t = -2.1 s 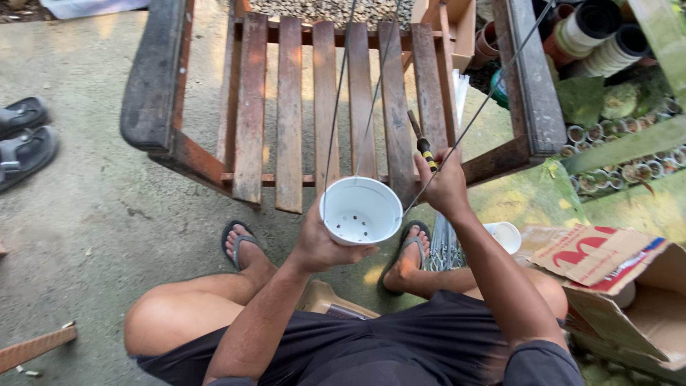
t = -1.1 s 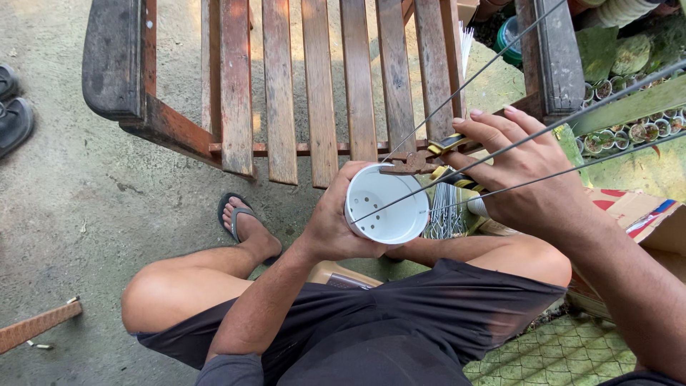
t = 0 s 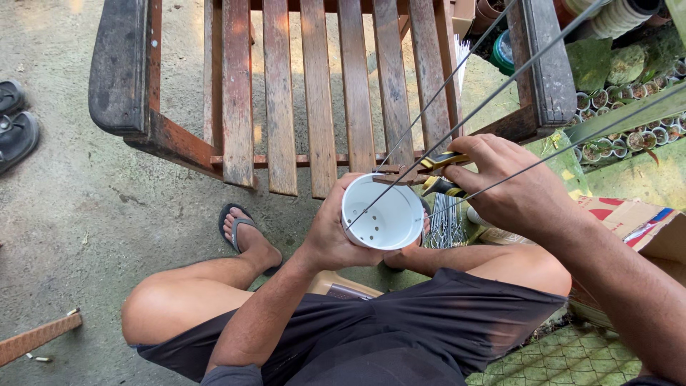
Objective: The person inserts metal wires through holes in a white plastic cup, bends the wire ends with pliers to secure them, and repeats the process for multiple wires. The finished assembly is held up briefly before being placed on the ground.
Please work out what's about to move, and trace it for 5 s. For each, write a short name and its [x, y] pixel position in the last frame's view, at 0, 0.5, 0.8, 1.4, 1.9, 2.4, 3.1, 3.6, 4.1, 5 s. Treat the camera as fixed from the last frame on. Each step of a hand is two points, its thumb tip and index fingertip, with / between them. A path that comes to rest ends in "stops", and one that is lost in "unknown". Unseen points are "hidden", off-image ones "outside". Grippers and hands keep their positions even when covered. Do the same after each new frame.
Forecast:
white plastic cup with wire hangers: [383, 212] [384, 213] [383, 212] [384, 210] [382, 194] [404, 175] [369, 180] [359, 204] [366, 209] [369, 209]
pliers with yellow and black handles: [424, 175] [426, 177] [425, 177] [426, 173] [438, 155] [441, 119] [451, 160] [440, 155] [426, 126] [428, 130]
left hand: [386, 253]/[375, 179] [388, 255]/[376, 181] [388, 253]/[377, 180] [389, 253]/[376, 180] [389, 236]/[369, 164] [398, 219]/[380, 147] [394, 229]/[351, 144] [365, 249]/[355, 167] [360, 253]/[367, 176] [370, 257]/[368, 172]
right hand: [474, 184]/[453, 170] [475, 188]/[468, 180] [473, 188]/[466, 177] [475, 185]/[464, 173] [441, 182]/[436, 168] [448, 143]/[408, 141] [419, 188]/[406, 162] [438, 178]/[435, 168] [405, 171]/[397, 159] [427, 166]/[424, 151]

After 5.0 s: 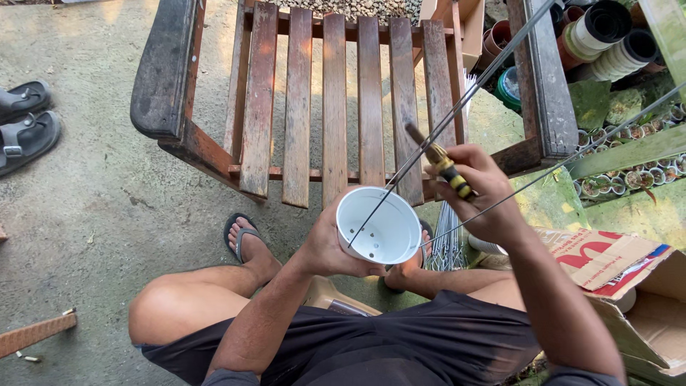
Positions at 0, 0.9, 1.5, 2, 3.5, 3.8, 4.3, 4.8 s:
white plastic cup with wire hangers: [378, 226] [376, 222] [380, 225] [377, 218] stops
pliers with yellow and black handles: [437, 157] [438, 182] [441, 184] [440, 181] [420, 176] stops
left hand: [377, 272]/[379, 192] [378, 266]/[378, 194] [380, 267]/[380, 194] [379, 262]/[379, 192] [375, 253]/[374, 183] stops
right hand: [435, 189]/[432, 175] [501, 186]/[460, 167] [501, 196]/[455, 176] [502, 199]/[458, 175] [469, 180]/[441, 166] [469, 183]/[443, 168] [472, 180]/[448, 165] [471, 186]/[448, 176]

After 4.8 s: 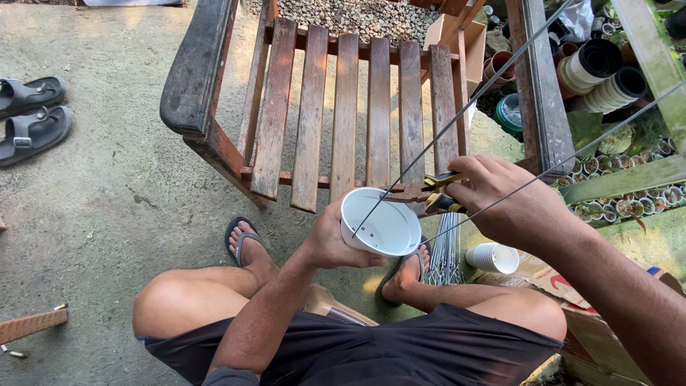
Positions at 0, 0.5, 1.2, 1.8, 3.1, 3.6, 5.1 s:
white plastic cup with wire hangers: [381, 223] [381, 223] [383, 228] [382, 228] [386, 234] [386, 226] [365, 209]
pliers with yellow and black handles: [429, 193] [429, 195] [432, 199] [433, 200] [438, 208] [437, 203] [436, 173]
left hand: [378, 264]/[381, 197] [380, 265]/[383, 199] [378, 270]/[388, 206] [378, 273]/[388, 204] [376, 274]/[390, 213] [381, 270]/[388, 199] [366, 250]/[365, 184]
right hand: [476, 201]/[454, 190] [473, 207]/[457, 196] [478, 205]/[463, 194] [480, 209]/[459, 193] [487, 224]/[471, 210] [463, 227]/[451, 208] [429, 193]/[440, 190]

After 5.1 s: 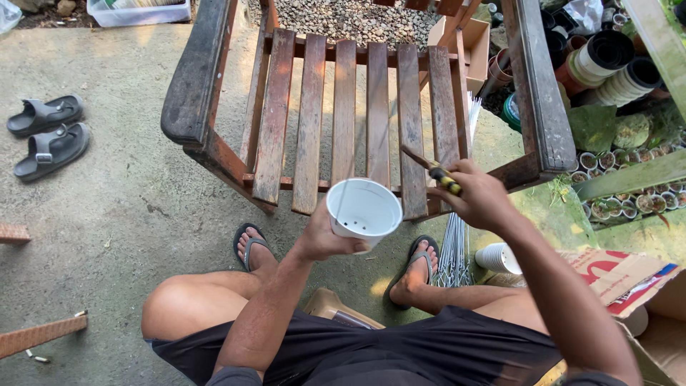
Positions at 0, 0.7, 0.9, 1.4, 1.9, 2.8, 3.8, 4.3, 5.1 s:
white plastic cup with wire hangers: [363, 210] [356, 208] [383, 212] [405, 197] [376, 206] [365, 200] [383, 219] [382, 219] [387, 223]
pliers with yellow and black handles: [435, 172] [401, 166] [407, 165] [407, 165] [407, 165] [405, 164] [417, 177] [417, 178] [422, 185]
left hand: [365, 250]/[363, 185] [353, 245]/[358, 178] [367, 247]/[378, 183] [378, 227]/[373, 173] [392, 243]/[368, 177] [383, 241]/[357, 178] [393, 265]/[377, 190] [392, 268]/[376, 192] [396, 265]/[380, 197]
right hand: [429, 192]/[441, 189] [388, 199]/[403, 158] [392, 261]/[397, 168] [370, 228]/[439, 181] [353, 239]/[420, 205] [402, 169]/[417, 154] [467, 183]/[446, 172] [467, 183]/[449, 176] [468, 194]/[465, 189]

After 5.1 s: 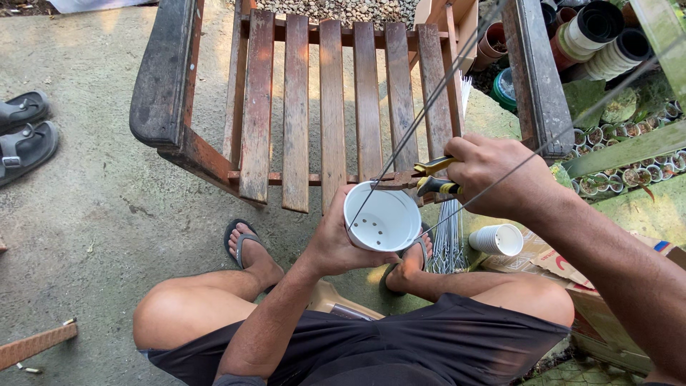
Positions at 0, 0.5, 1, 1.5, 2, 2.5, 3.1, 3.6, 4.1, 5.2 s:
white plastic cup with wire hangers: [383, 218] [350, 179] [361, 190] [354, 199] [367, 266] [397, 272] [394, 276] [387, 286] [384, 284] [261, 287]
pliers with yellow and black handles: [419, 179] [435, 145] [410, 150] stops
left hand: [394, 261]/[375, 191] [379, 213]/[332, 161] [375, 216]/[367, 165] [379, 225]/[347, 172] [393, 264]/[352, 213] [376, 266]/[363, 196] [409, 63]/[431, 106] [389, 6]/[413, 39] [319, 52]/[311, 55] [133, 50]/[172, 14]
right hand: [465, 184]/[462, 179] [422, 166]/[415, 166] [390, 150]/[419, 145] [421, 109]/[422, 97] outside [425, 163]/[417, 162] [362, 203]/[364, 215] [355, 211]/[364, 230] [357, 234]/[364, 231] [347, 241]/[340, 227]

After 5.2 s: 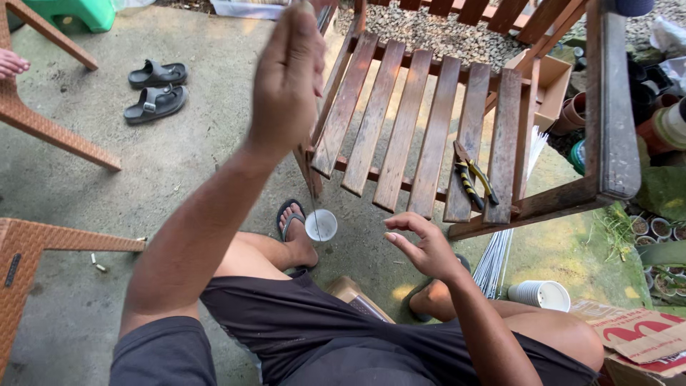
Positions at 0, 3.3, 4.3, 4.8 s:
white plastic cup with wire hangers: [320, 225] [259, 62] [304, 132] [304, 132]
left hand: [302, 23]/[331, 8] [30, 124]/[35, 118] [197, 231]/[191, 233] [203, 192]/[198, 182]
right hand: [390, 237]/[387, 224] [409, 269]/[408, 261] [428, 303]/[432, 287] [590, 319]/[580, 322]

